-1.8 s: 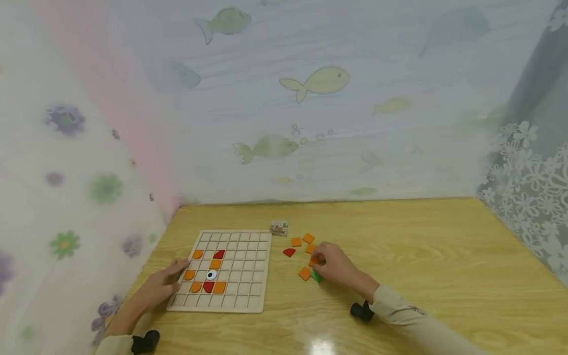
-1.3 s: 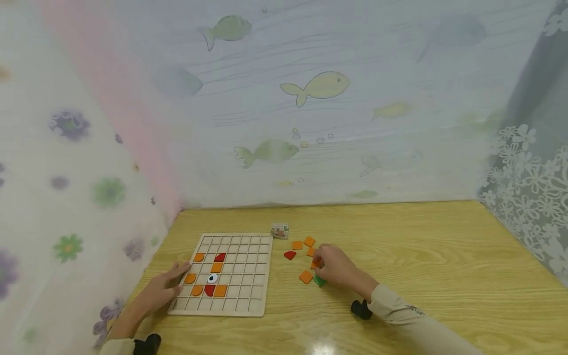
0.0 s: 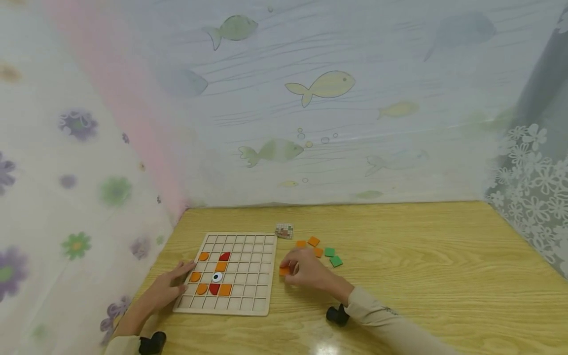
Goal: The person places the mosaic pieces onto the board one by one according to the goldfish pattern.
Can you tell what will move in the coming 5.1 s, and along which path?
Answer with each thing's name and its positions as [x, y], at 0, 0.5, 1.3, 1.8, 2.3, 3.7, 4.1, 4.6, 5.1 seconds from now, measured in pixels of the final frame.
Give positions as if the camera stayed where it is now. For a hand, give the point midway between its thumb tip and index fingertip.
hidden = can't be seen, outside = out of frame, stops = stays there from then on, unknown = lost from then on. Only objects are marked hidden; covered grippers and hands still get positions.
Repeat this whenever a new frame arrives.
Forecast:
orange square tile: [284, 271] [261, 279] [238, 289] stops
right hand: [281, 272] [258, 280] [236, 290] [233, 291] [233, 292] [271, 277] [293, 275] [307, 278] [306, 277]

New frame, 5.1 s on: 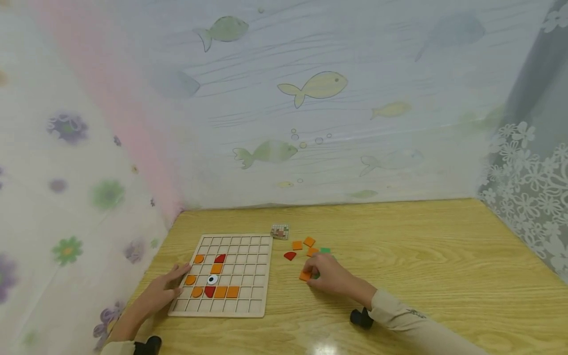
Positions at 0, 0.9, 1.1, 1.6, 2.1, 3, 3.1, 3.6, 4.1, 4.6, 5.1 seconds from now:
orange square tile: [304, 276] [293, 275] [286, 274] [266, 275] [248, 277] [224, 280] stops
right hand: [302, 278] [292, 274] [285, 274] [264, 276] [246, 277] [221, 282] [221, 282] [222, 281] [227, 281] [248, 273] [282, 257]

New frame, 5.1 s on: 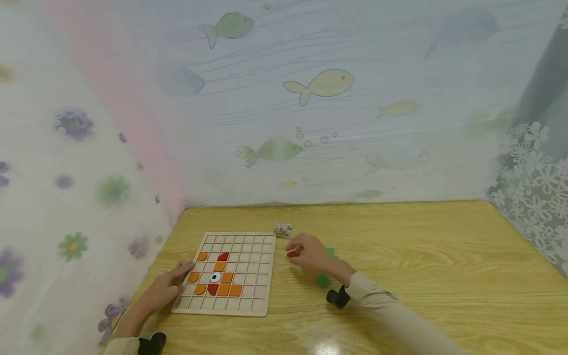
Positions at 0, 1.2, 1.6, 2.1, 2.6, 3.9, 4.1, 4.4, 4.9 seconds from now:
orange square tile: hidden [315, 252] [315, 254] [315, 256] [306, 257] [257, 275] [252, 275] [242, 277] [237, 279]
right hand: [285, 256] [311, 253] [312, 254] [312, 256] [304, 257] [255, 275] [249, 276] [239, 278] [235, 279]

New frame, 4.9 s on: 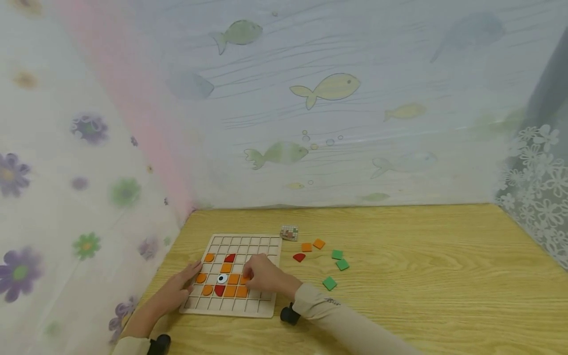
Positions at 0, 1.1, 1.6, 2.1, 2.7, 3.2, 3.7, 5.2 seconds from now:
orange square tile: [319, 244] [319, 244] [319, 244] [319, 244] [319, 243] [317, 242] [314, 242] [266, 260]
right hand: [242, 281] [250, 278] [275, 264] [303, 249] [315, 245] [315, 243] [311, 245] [263, 261]

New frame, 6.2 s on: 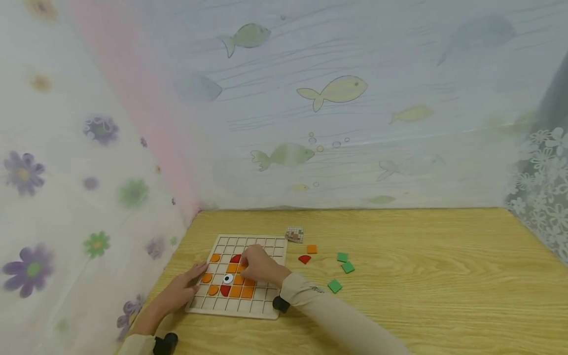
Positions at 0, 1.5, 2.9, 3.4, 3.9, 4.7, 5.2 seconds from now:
orange square tile: [311, 248] [311, 248] [313, 249] [311, 250] [303, 251] [276, 262] [258, 268]
right hand: [243, 271] [254, 261] [311, 250] [310, 250] [302, 252] [275, 263] [255, 269]

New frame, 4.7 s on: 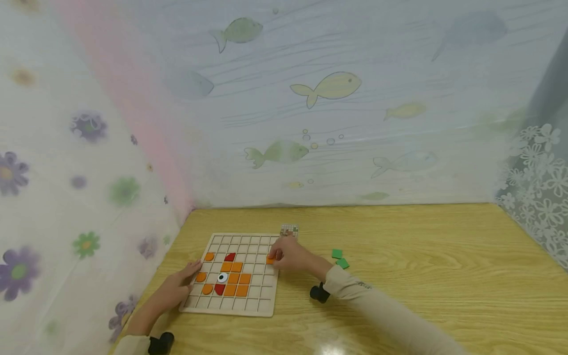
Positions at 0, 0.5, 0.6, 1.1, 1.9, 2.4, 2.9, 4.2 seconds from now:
orange square tile: [271, 259] [253, 266] [250, 266] stops
right hand: [269, 261] [250, 267] [247, 268] [247, 271] [252, 268] [275, 259] [295, 261] [293, 277]

